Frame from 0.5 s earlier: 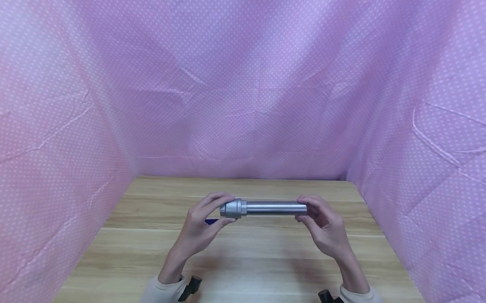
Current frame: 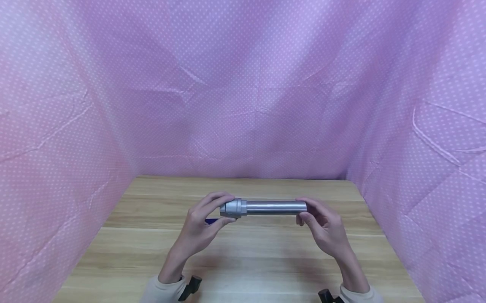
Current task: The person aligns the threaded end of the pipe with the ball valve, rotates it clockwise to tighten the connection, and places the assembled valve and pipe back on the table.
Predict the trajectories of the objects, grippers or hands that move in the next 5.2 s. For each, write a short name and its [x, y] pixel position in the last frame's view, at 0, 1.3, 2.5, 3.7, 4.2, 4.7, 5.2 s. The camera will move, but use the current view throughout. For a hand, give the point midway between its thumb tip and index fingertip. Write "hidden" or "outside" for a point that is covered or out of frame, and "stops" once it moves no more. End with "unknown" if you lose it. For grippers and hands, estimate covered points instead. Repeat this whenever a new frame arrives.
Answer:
threaded steel pipe: [276, 207] [276, 207] [276, 209] [274, 208] [271, 208] [269, 212] [266, 215]
right hand: [299, 210] [297, 209] [294, 211] [292, 211] [287, 212] [283, 216] [280, 219]

